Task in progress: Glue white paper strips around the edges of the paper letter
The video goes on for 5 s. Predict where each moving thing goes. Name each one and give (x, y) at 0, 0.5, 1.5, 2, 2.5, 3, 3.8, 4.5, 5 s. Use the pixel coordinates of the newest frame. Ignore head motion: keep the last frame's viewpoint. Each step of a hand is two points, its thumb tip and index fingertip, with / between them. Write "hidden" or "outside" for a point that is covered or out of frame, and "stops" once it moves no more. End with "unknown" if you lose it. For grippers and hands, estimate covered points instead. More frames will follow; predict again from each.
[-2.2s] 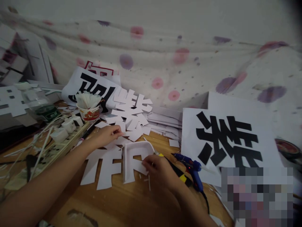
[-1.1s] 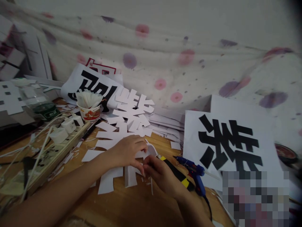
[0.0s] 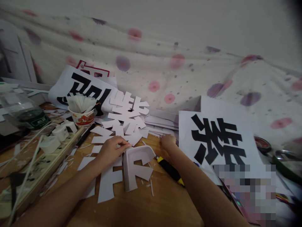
short white paper strip: hidden hidden (135, 184) (135, 188) (140, 182) (134, 190) (133, 189) (133, 191) (152, 178)
left hand: (130, 144)/(127, 147) (125, 138)/(125, 143) (138, 159)/(135, 166) (140, 163)/(135, 165) (140, 163)/(133, 168) (140, 163)/(135, 166) (140, 162)/(136, 167) (129, 201)/(130, 191) (145, 188)/(147, 169)

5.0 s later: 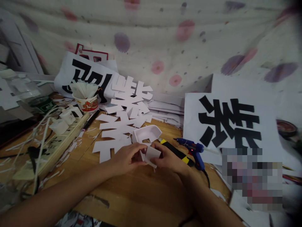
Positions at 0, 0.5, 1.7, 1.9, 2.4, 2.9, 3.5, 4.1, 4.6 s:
white paper letter with raised edging: (124, 139) (133, 138) stops
short white paper strip: (152, 156) (161, 153) (148, 158) (147, 157) (145, 155) stops
left hand: (145, 164)/(147, 149) (148, 167)/(150, 155) (144, 160)/(145, 160) (143, 159)/(144, 158) (140, 155)/(143, 154) (141, 158)/(143, 154) (135, 160)/(144, 154) (135, 160)/(145, 151) (132, 161)/(144, 152)
right hand: (150, 161)/(152, 154) (161, 167)/(160, 151) (151, 160)/(148, 160) (151, 160)/(145, 158) (154, 159)/(145, 150) (150, 155)/(147, 156) (150, 155)/(147, 156) (150, 156)/(147, 157) (149, 157)/(148, 159)

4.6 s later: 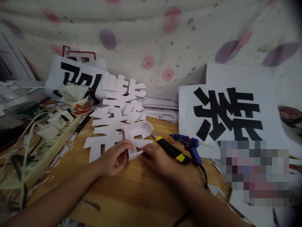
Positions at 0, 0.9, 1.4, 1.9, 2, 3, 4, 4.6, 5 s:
short white paper strip: (136, 154) (149, 143) (148, 139) (141, 139) (141, 139) (138, 137) (140, 144) stops
yellow and black utility knife: (172, 150) (172, 150) (167, 144) (166, 152) (166, 153) (163, 149) (156, 159) stops
left hand: (123, 162)/(135, 152) (144, 155)/(144, 134) (151, 148)/(150, 127) (145, 145)/(143, 129) (145, 145)/(143, 129) (141, 144)/(140, 128) (143, 153)/(145, 135) stops
right hand: (142, 156)/(141, 159) (148, 149)/(146, 146) (165, 146)/(163, 140) unknown

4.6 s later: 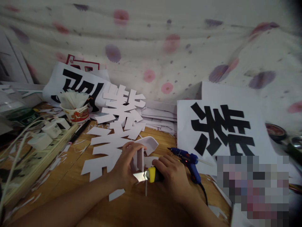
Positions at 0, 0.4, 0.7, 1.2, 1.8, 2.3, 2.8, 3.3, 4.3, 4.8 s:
short white paper strip: (141, 160) (142, 160) (142, 160) (142, 160) (144, 161) (143, 161) (144, 161) (145, 161) (144, 166) (142, 156)
yellow and black utility knife: (157, 175) (158, 175) (158, 174) (159, 174) (160, 176) (160, 173) (161, 173) (161, 171) (161, 164) (163, 159)
left hand: (144, 168)/(146, 150) (145, 168)/(147, 150) (146, 168)/(147, 150) (146, 171)/(147, 150) (146, 173)/(149, 152) (145, 176)/(148, 152) (144, 177)/(150, 154) (143, 177)/(150, 155) (140, 175)/(148, 154) (146, 163)/(145, 143)
right hand: (153, 173)/(153, 170) (154, 171)/(155, 172) (155, 171)/(157, 172) (158, 172)/(158, 172) (158, 174)/(159, 175) (157, 173)/(158, 172) (157, 172)/(158, 171) (157, 171)/(159, 170) (157, 166)/(156, 163) (157, 157)/(155, 155)

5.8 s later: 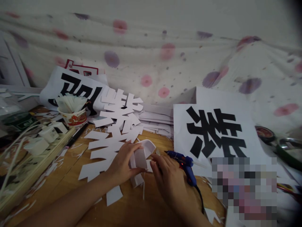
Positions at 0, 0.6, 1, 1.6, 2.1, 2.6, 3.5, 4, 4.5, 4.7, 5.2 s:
white paper letter with raised edging: (118, 157) (118, 157) (118, 157) (118, 157) (118, 157) (118, 157) (129, 148) (124, 150) (124, 150) (124, 150) (121, 142)
short white paper strip: (140, 159) (142, 178) (142, 179) (139, 182) (140, 181) (138, 181) (140, 179) (140, 179) (141, 181) (139, 179) (135, 168)
flat white cutout character: (120, 109) (120, 109) (120, 109) (120, 109) (120, 109) (120, 109) (120, 109) (121, 106) (116, 99) (110, 87) (114, 99)
left hand: (144, 168)/(142, 145) (136, 153)/(139, 141) (137, 154)/(141, 142) (137, 155)/(141, 146) (141, 180)/(138, 174) (141, 179)/(138, 176) (145, 146)/(150, 143) (116, 108)/(110, 107) (104, 92)/(103, 95) (96, 80)/(94, 83) (101, 95)/(93, 89)
right hand: (152, 163)/(149, 157) (147, 180)/(143, 179) (149, 180)/(145, 181) (146, 181)/(142, 185) (151, 179)/(143, 174) (145, 180)/(139, 181) (146, 184)/(139, 183) (147, 182)/(141, 182) (148, 184)/(140, 182) (147, 183)/(139, 182) (139, 172)/(133, 169)

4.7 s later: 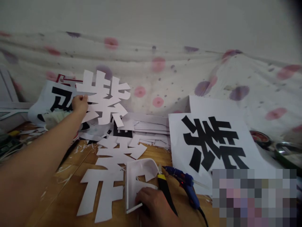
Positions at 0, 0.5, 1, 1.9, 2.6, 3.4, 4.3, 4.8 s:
white paper letter with raised edging: (117, 173) (115, 162) stops
short white paper strip: (134, 207) (130, 194) (129, 184) (128, 186) (128, 186) (135, 180) (129, 173) (134, 182)
yellow and black utility knife: (165, 191) (165, 191) (165, 191) (165, 191) (165, 191) (165, 191) (177, 203) (152, 203)
flat white cutout character: (103, 100) (107, 112) (106, 124) stops
left hand: (88, 94)/(86, 97) (93, 109)/(85, 103) (128, 160)/(132, 153) (124, 164)/(131, 160) (123, 165)/(131, 161) (136, 204)/(139, 167) (131, 184)/(132, 163) (138, 205)/(139, 172)
right hand: (145, 212)/(135, 211) (135, 198)/(127, 195) (135, 184)/(133, 184) (133, 186)/(131, 187) (134, 187)/(131, 187) (134, 187)/(131, 184) (182, 214)/(165, 195) (150, 207)/(146, 197)

